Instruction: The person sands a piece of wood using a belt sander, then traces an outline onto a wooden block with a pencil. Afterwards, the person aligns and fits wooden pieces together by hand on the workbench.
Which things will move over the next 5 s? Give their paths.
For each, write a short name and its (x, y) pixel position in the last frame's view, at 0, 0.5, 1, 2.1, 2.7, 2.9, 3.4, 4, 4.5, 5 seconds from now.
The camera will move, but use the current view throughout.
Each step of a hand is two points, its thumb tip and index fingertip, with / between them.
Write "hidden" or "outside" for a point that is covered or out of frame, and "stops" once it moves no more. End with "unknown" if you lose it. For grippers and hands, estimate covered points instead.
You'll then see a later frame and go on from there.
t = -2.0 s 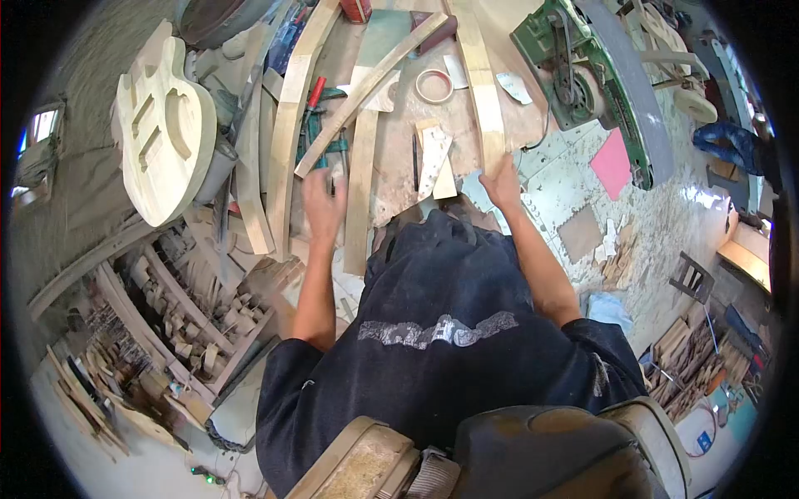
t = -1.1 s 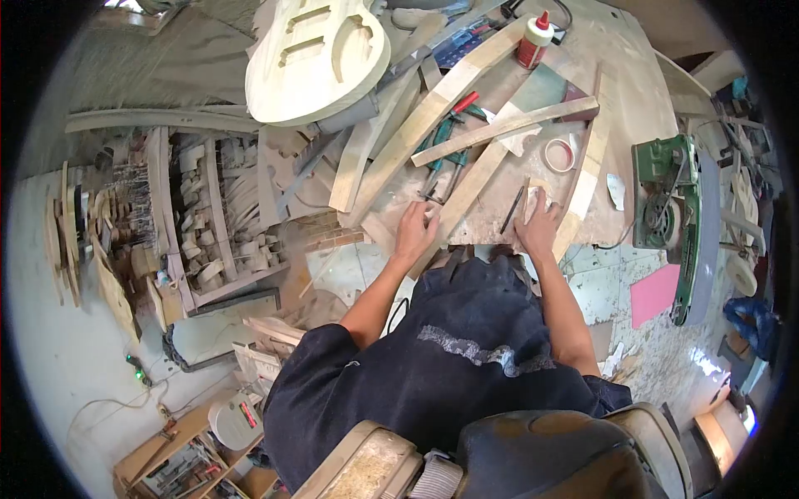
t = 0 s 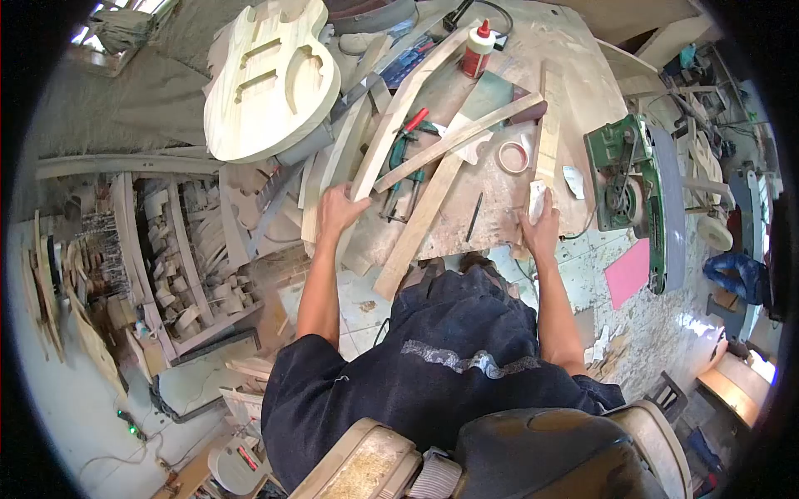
long pale wooden neck blank: (392, 125) (395, 140) (379, 174) (470, 250) (566, 185) (590, 180) (575, 178) (573, 174) (570, 175) (562, 177)
white headstock template with wooden backing piece: (536, 201) (536, 200) (531, 199) hidden (504, 213) stops
wooden neck blank with angled head: (337, 150) (337, 150) (337, 150) (337, 150) (337, 150) (337, 150) (329, 158) (338, 147) (375, 133) (375, 160)
left hand: (365, 202)/(350, 188) (383, 213)/(383, 207) (384, 275)/(367, 257) (264, 338)/(223, 299) (347, 155)/(361, 92) (393, 203)/(389, 186) (318, 208)/(300, 201) (332, 215)/(307, 202) (395, 216)/(366, 211) (312, 203)/(295, 203)
right hand: (523, 215)/(551, 189) (524, 213)/(555, 190) (521, 213)/(553, 188) (577, 253)/(585, 196) (554, 272)/(576, 254) (566, 254)/(577, 249) (559, 224)/(573, 224) (553, 223)/(573, 225) (554, 231)/(573, 230) (565, 235)/(581, 229)

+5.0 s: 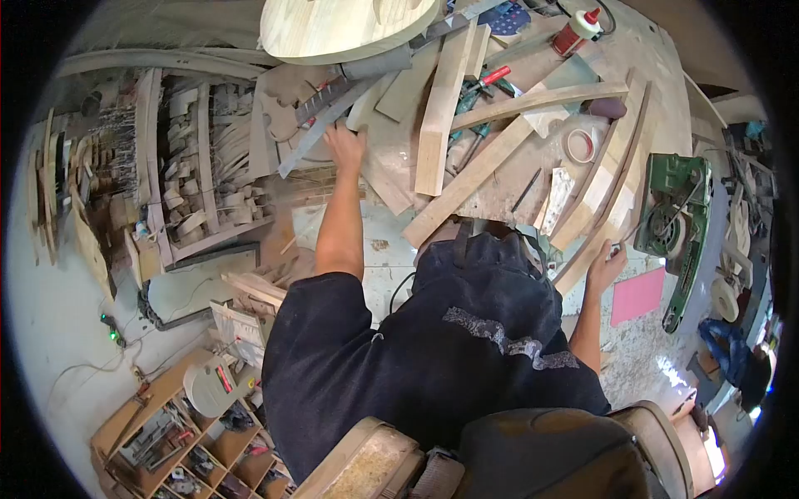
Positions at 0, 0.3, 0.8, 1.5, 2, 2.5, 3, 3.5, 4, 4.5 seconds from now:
wooden neck blank with angled head: (443, 100) (443, 100) (441, 105) (453, 92) (443, 94) (446, 93) (445, 98) (440, 91) (446, 82) (445, 83)
pale flat wooden block: (367, 104) (370, 111) (370, 139) (396, 162) (413, 210) (411, 200) (409, 171) (405, 160) (402, 149) hidden
left hand: (362, 126)/(342, 122) (373, 138)/(360, 134) (380, 170)/(365, 166) (402, 200)/(387, 191) (422, 216)/(404, 197) (417, 222)/(403, 194) (439, 204)/(411, 169) (425, 202)/(404, 167) stops
right hand: (608, 241)/(622, 241) (533, 194)/(536, 187) (432, 156)/(443, 146) (443, 152)/(448, 147) (422, 162)/(437, 158) (425, 168)/(441, 163) (447, 132)/(452, 150) (497, 74)/(505, 81) (504, 45)/(527, 30) (542, 77)/(562, 65)

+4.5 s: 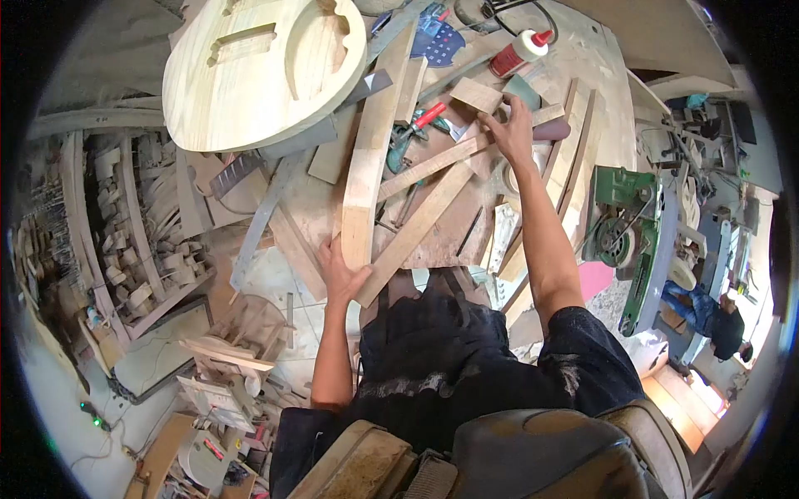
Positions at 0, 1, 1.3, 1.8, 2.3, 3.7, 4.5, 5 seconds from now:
wooden neck blank with angled head: (375, 137) (362, 139) (366, 142) (382, 139) (401, 159) (423, 183) (442, 197) (439, 196)
pale flat wooden block: hidden hidden hidden hidden (384, 285) (386, 267) (414, 276) (409, 274)
narrow rectangular wooden block: (411, 90) (409, 90) (453, 79) (498, 158) (524, 226) (457, 234) stops
left hand: (368, 267)/(342, 234) (359, 270)/(338, 236) (364, 270)/(341, 234) (383, 268)/(356, 236) (398, 271)/(379, 243) (391, 263)/(388, 241) (431, 281)/(426, 256) (427, 279)/(422, 254)
right hand: (482, 115)/(505, 97) (398, 104)/(420, 85) (464, 83)/(457, 80) (523, 171)/(495, 161) (545, 245)/(515, 235) (418, 271)/(416, 254) (443, 278)/(439, 266) (440, 280)/(438, 268)

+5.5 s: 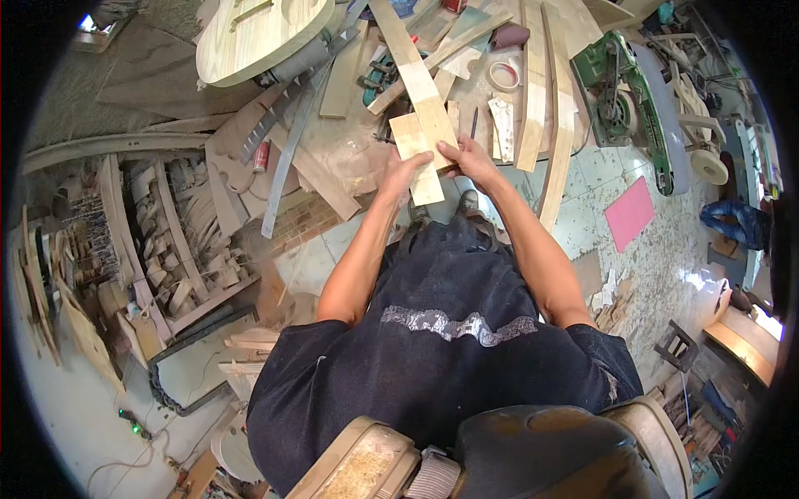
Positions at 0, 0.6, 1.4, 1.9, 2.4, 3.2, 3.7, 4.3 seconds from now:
left hand: (431, 155)/(420, 140) (400, 139)/(425, 138) (410, 141)/(420, 141) (415, 140)/(420, 141) (434, 150)/(431, 141) (377, 131)/(425, 131) stops
right hand: (439, 142)/(441, 145) (443, 140)/(445, 146) (442, 141)/(445, 144) (441, 141)/(444, 143) (442, 144)/(448, 145) (452, 127)/(434, 149) stops

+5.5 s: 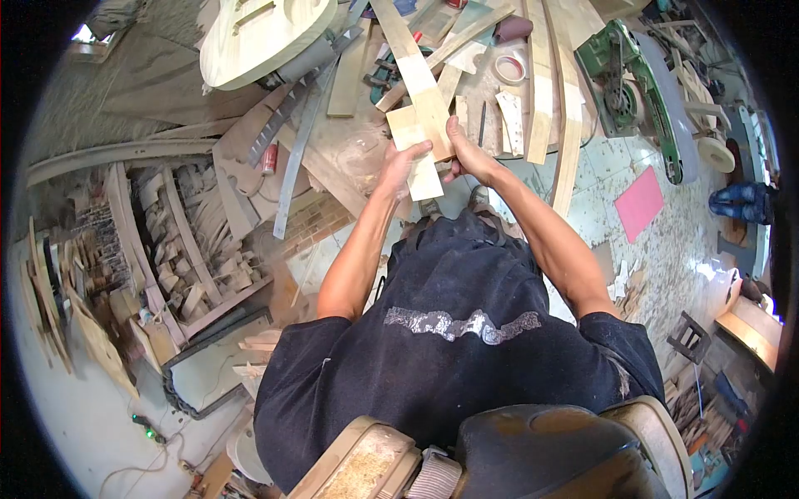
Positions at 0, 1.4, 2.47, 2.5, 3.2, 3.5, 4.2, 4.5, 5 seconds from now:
wooden neck blank with angled head: (415, 69) (416, 49) (426, 46) (426, 46) (427, 50) (427, 53) (418, 65) (417, 69) (417, 73)
pale flat wooden block: (415, 152) (426, 128) (433, 124) (433, 124) (429, 129) (426, 133) (413, 146) (415, 149) (413, 153)
left hand: (429, 145)/(426, 132) (425, 97)/(442, 94) (450, 103)/(453, 94) (450, 104)/(453, 94) (445, 115)/(446, 105) (444, 123)/(444, 113) (432, 139)/(430, 128) (434, 143)/(428, 128) (432, 150)/(428, 134)
right hand: (453, 115)/(435, 136) (442, 80)/(449, 76) (466, 91)/(467, 78) (466, 91)/(466, 78) (464, 104)/(462, 87) (460, 114)/(461, 91) (445, 137)/(446, 112) (445, 140)/(444, 114) (446, 148)/(443, 125)

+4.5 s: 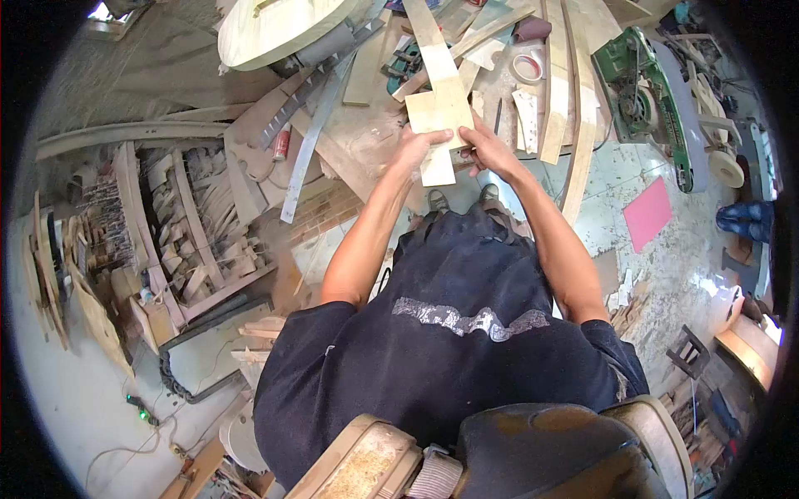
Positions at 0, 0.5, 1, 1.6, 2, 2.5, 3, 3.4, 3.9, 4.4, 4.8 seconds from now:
wooden neck blank with angled head: (437, 60) (437, 64) (424, 71) (397, 73) (389, 76) (396, 77) (417, 76) (423, 73) (436, 68) (447, 63) (449, 64)
pale flat wooden block: (431, 138) (428, 143) (409, 150) (368, 150) (355, 152) (371, 153) (400, 152) (407, 150) (426, 146) (441, 142) (444, 142)
left hand: (450, 134)/(445, 119) (448, 141)/(444, 125) (429, 148)/(422, 131) (385, 151)/(379, 135) (369, 156)/(368, 138) (387, 153)/(385, 137) (418, 152)/(412, 133) (426, 148)/(421, 131) (445, 144)/(440, 127) (417, 109)/(453, 117) (409, 110)/(453, 115)
right hand: (462, 131)/(462, 107) (462, 140)/(459, 118) (484, 154)/(477, 160) (505, 167)/(494, 169) (526, 185)/(516, 188) (516, 185)/(508, 186) (511, 180)/(501, 180) (482, 165)/(477, 162) (458, 147)/(463, 123) (473, 142)/(476, 117) (476, 140)/(477, 115)

